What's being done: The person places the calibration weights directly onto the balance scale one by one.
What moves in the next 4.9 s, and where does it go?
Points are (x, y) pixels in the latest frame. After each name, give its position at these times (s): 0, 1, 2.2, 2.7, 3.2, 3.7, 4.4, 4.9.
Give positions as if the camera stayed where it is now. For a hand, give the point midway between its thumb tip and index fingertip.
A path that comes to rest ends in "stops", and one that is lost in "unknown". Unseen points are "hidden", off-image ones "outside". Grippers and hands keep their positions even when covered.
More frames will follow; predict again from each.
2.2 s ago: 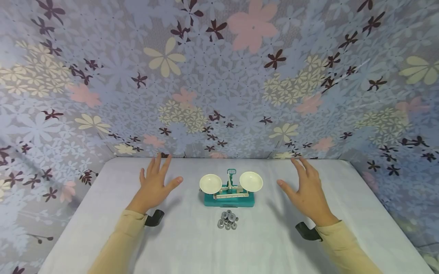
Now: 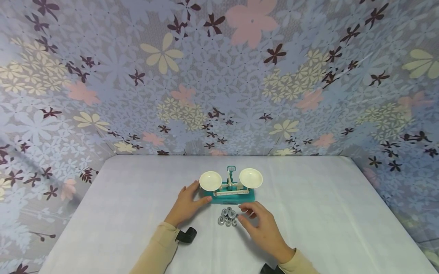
large silver calibration weight: (232, 215) (231, 215) (231, 215) (231, 214) (233, 204) (237, 189) (243, 179) (247, 175)
right hand: (244, 210) (238, 212) (236, 212) (238, 208) (239, 198) (243, 187) (250, 175) (254, 173)

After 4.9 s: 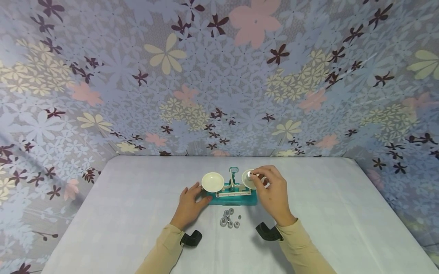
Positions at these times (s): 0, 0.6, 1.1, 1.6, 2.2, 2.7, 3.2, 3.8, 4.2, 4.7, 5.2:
right hand: (256, 174) (261, 171) (262, 172) (261, 173) (260, 174) (260, 175) (260, 173) (250, 180) (239, 189) (231, 200) (230, 206)

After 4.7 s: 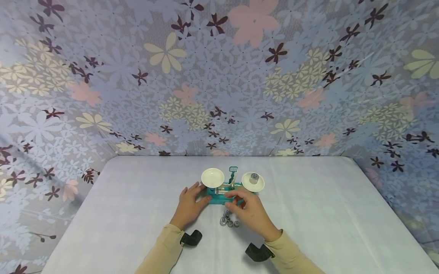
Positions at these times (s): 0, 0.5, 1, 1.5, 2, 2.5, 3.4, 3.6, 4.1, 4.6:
large silver calibration weight: (226, 214) (226, 214) (226, 214) (226, 213) (226, 214) (226, 213) (228, 209) (229, 207) (238, 198) (245, 191)
right hand: (230, 199) (229, 205) (231, 208) (232, 211) (232, 211) (232, 209) (234, 203) (236, 202) (244, 194) (252, 188)

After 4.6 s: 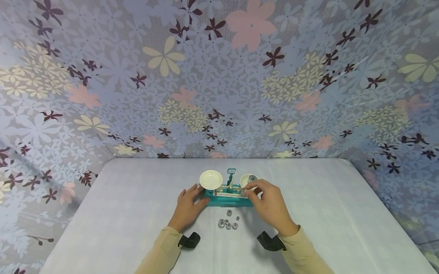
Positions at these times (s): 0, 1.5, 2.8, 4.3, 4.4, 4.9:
large silver calibration weight: (243, 193) (254, 187) stops
right hand: (250, 189) (261, 183) (260, 182) (243, 205) (243, 207) (243, 213)

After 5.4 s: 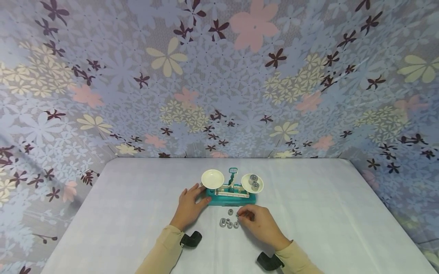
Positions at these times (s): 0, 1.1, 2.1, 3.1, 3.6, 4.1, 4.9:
tiny silver calibration weight: (239, 217) (240, 212) (245, 198) (246, 187) (247, 182) stops
right hand: (243, 215) (246, 210) (251, 196) (251, 185) (252, 181) (251, 178) (251, 177)

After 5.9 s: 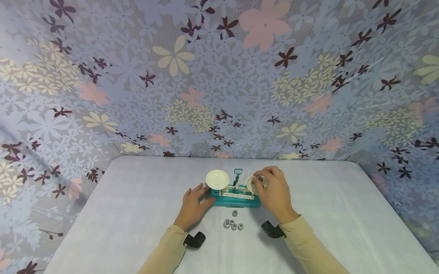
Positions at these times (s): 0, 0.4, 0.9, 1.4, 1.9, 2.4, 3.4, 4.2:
right hand: (258, 177) (261, 179) (255, 186) (247, 197) (241, 207) (240, 208) stops

